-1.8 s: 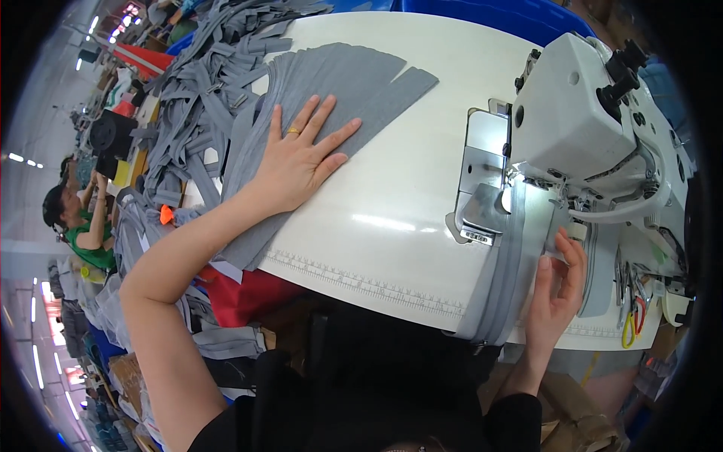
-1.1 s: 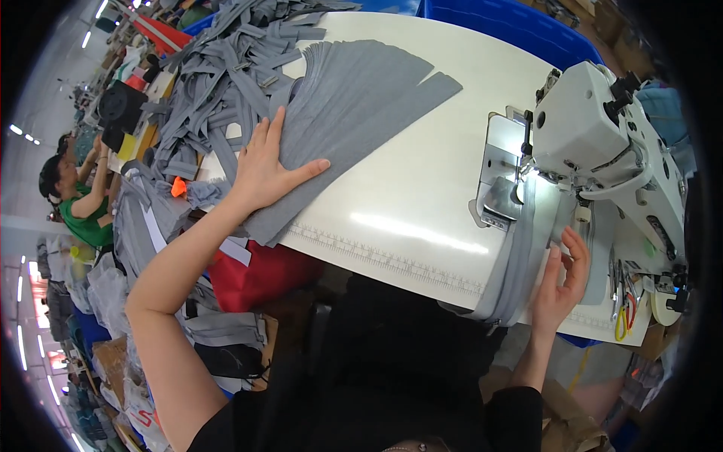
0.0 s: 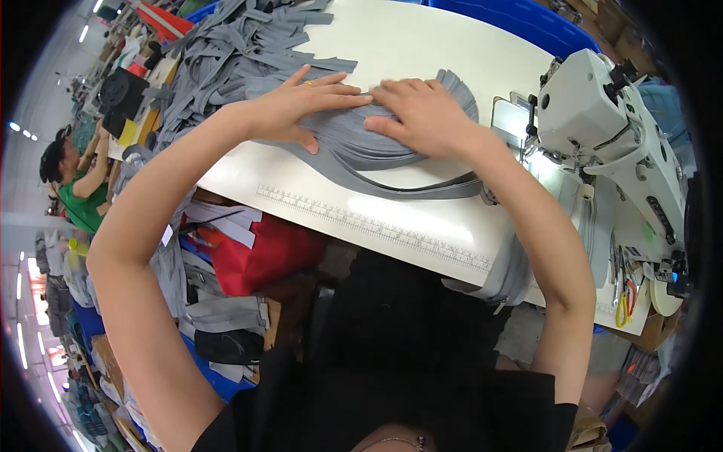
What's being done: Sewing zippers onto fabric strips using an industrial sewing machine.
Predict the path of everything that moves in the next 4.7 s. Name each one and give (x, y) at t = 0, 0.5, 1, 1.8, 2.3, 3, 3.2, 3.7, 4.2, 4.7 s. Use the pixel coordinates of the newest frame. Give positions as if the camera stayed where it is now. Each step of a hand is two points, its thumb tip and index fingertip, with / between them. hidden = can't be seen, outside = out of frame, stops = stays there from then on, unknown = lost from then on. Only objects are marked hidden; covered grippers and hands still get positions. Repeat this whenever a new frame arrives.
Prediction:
stack of grey fabric strips: (361, 138) (364, 170) (348, 135) (338, 140) (329, 114) stops
grey fabric strip: (378, 191) (417, 147) (403, 131) (407, 172) (411, 189) (391, 158) (387, 166) (371, 130) (389, 140) (398, 145)
grey fabric strip: hidden hidden hidden (405, 173) (408, 191) (389, 157) (387, 165) (369, 128) (386, 135) (392, 141)
left hand: (307, 147)/(368, 101) (347, 132)/(404, 119) (375, 95)/(401, 70) (388, 123)/(391, 97) (413, 170)/(416, 157) (398, 110)/(403, 96) (414, 137)/(403, 99) (396, 93)/(394, 74) (409, 120)/(423, 102) (427, 146)/(413, 118)
right hand: (371, 130)/(378, 87) (380, 204)/(401, 172) (363, 177)/(380, 140) (403, 255)/(414, 222) (394, 292)/(400, 263) (411, 270)/(413, 241) (416, 266)/(417, 238) (398, 235)/(397, 214) (396, 233)/(400, 211) (405, 225)/(413, 203)

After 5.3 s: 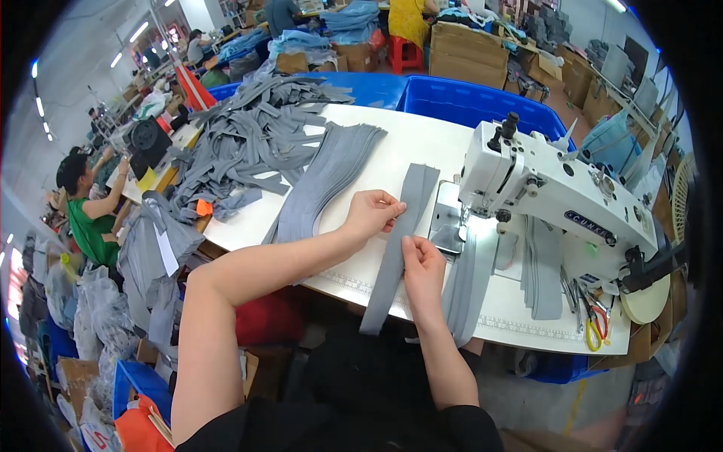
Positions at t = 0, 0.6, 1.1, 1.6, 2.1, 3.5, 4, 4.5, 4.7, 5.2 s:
grey fabric strip: (396, 243) (392, 241) (347, 194) stops
grey fabric strip: (400, 243) (410, 235) (420, 275) (421, 297) (439, 319) (445, 292) (442, 291) (446, 291) stops
left hand: (405, 206)/(401, 210) (392, 183)/(395, 194) (419, 231)/(388, 253) (436, 242)/(428, 255) (455, 268)/(455, 275) (443, 256)/(452, 241) (440, 249)/(449, 242) (439, 259)/(454, 237) (439, 256)/(452, 237) (449, 230)/(453, 226)
right hand: (406, 236)/(397, 244) (414, 233)/(427, 218) (420, 291)/(424, 265) (440, 324)/(453, 301) (460, 281)/(469, 271) (456, 260)/(469, 256) (452, 256)/(465, 251) (461, 251)/(468, 251) (460, 251)/(467, 253) (465, 262)/(462, 248)

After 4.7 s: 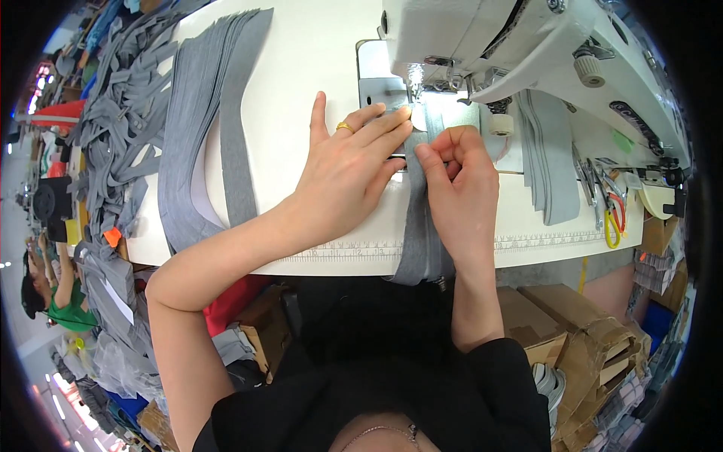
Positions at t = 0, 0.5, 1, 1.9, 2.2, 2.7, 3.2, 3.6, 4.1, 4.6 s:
grey fabric strip: (419, 215) (416, 210) (412, 206) (407, 204) (404, 203) (409, 202) (410, 201) (417, 198) (419, 196) (422, 197)
left hand: (393, 164)/(405, 129) (396, 122)/(400, 111) (401, 108)/(391, 92) (397, 107)/(386, 90) (396, 109)/(388, 93) (397, 108)/(388, 103) (400, 110)/(393, 94) (406, 112)/(403, 97) (406, 116)/(401, 100) (411, 121)/(401, 106)
right hand: (423, 149)/(435, 149) (436, 165)/(425, 146) (436, 160)/(427, 145) (436, 163)/(425, 140) (449, 141)/(449, 120) (448, 134)/(434, 110) (444, 143)/(430, 112) (448, 141)/(431, 116) (450, 137)/(430, 115) (452, 135)/(435, 113)

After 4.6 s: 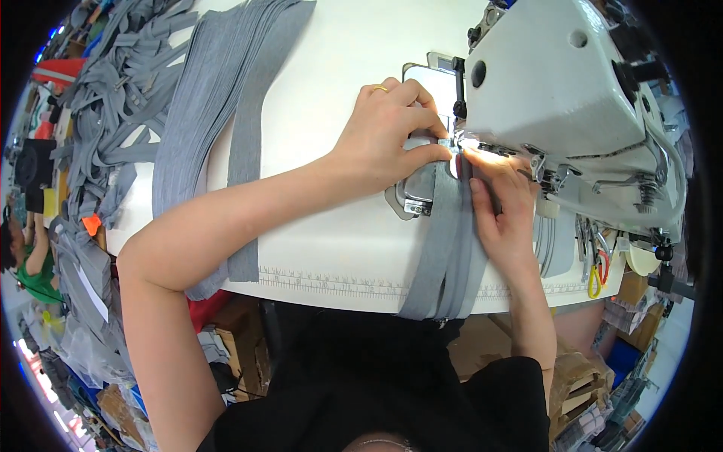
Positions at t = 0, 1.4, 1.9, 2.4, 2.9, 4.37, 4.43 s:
left hand: (442, 159)/(435, 141) (440, 146)/(436, 135) (440, 131)/(441, 128) (442, 135)/(438, 125) (439, 131)/(440, 126) (441, 185)/(432, 155) (440, 189)/(433, 156)

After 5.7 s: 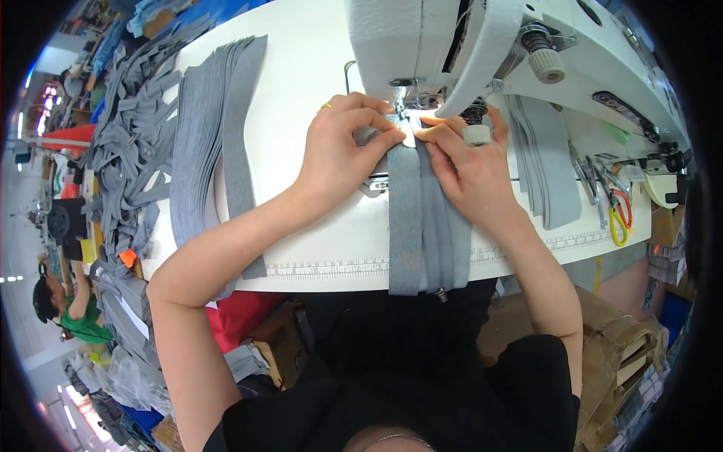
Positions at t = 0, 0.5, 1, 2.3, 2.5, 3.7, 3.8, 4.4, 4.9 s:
grey fabric strip: (406, 217) (407, 218) (406, 219) (406, 213) (368, 239) (399, 220) (400, 227) (399, 255) (400, 298)
grey zipper with metal sliders: (436, 228) (436, 228) (436, 228) (437, 217) (435, 213) (455, 259) (437, 254) (429, 265) (430, 295)
pale grey rounded fabric panel: (461, 237) (461, 237) (461, 237) (461, 237) (461, 237) (441, 225) (462, 214) (459, 251) (457, 290)
left hand: (397, 138)/(387, 133) (405, 189)/(394, 135) (402, 189)/(395, 135) (410, 237)/(387, 228) (380, 198)/(375, 205) (420, 292)/(422, 272) (419, 294)/(422, 278) (414, 297)/(424, 300) (435, 355)/(426, 343)
right hand: (434, 147)/(424, 139) (434, 147)/(424, 137) (435, 148)/(426, 137) (436, 292)/(445, 287) (430, 282)/(451, 275) (457, 332)/(447, 326) (436, 327)/(429, 327) (421, 343)/(417, 343) (423, 373)/(425, 373)

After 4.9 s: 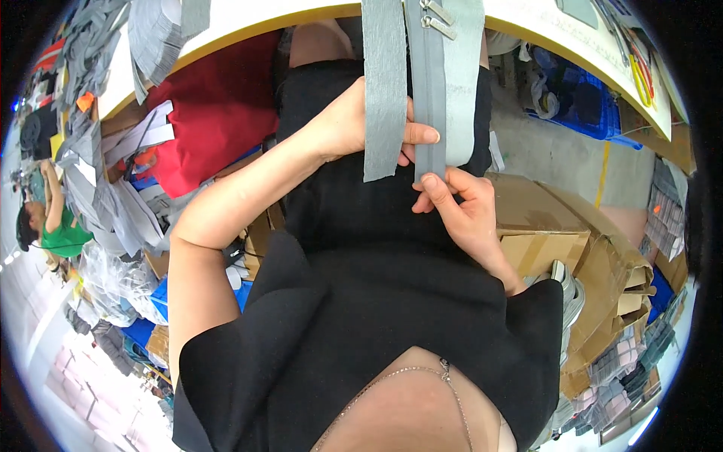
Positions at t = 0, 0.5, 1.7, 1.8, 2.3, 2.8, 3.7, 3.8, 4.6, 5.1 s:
grey fabric strip: (385, 51) (388, 53) outside outside outside outside outside outside outside outside
grey zipper with metal sliders: (427, 62) (428, 62) (422, 18) (422, 19) (420, 18) (412, 12) (415, 24) (416, 26) (413, 34) (419, 36)
pale grey rounded fabric panel: (462, 51) (463, 53) (460, 2) (460, 3) outside outside (449, 1) (449, 4) (448, 12) (453, 11)
left hand: (438, 136)/(424, 132) (446, 131)/(427, 136) (426, 75)/(413, 93) (423, 77)/(413, 93) (409, 60)/(403, 64) outside outside outside outside outside
right hand: (420, 181)/(421, 190) (435, 178)/(446, 175) (433, 185)/(428, 164) (432, 184)/(427, 164) (429, 186)/(419, 165) (416, 181)/(410, 164) (402, 173)/(394, 161) (402, 173)/(395, 160) (394, 169)/(386, 156) (395, 168)/(385, 155)

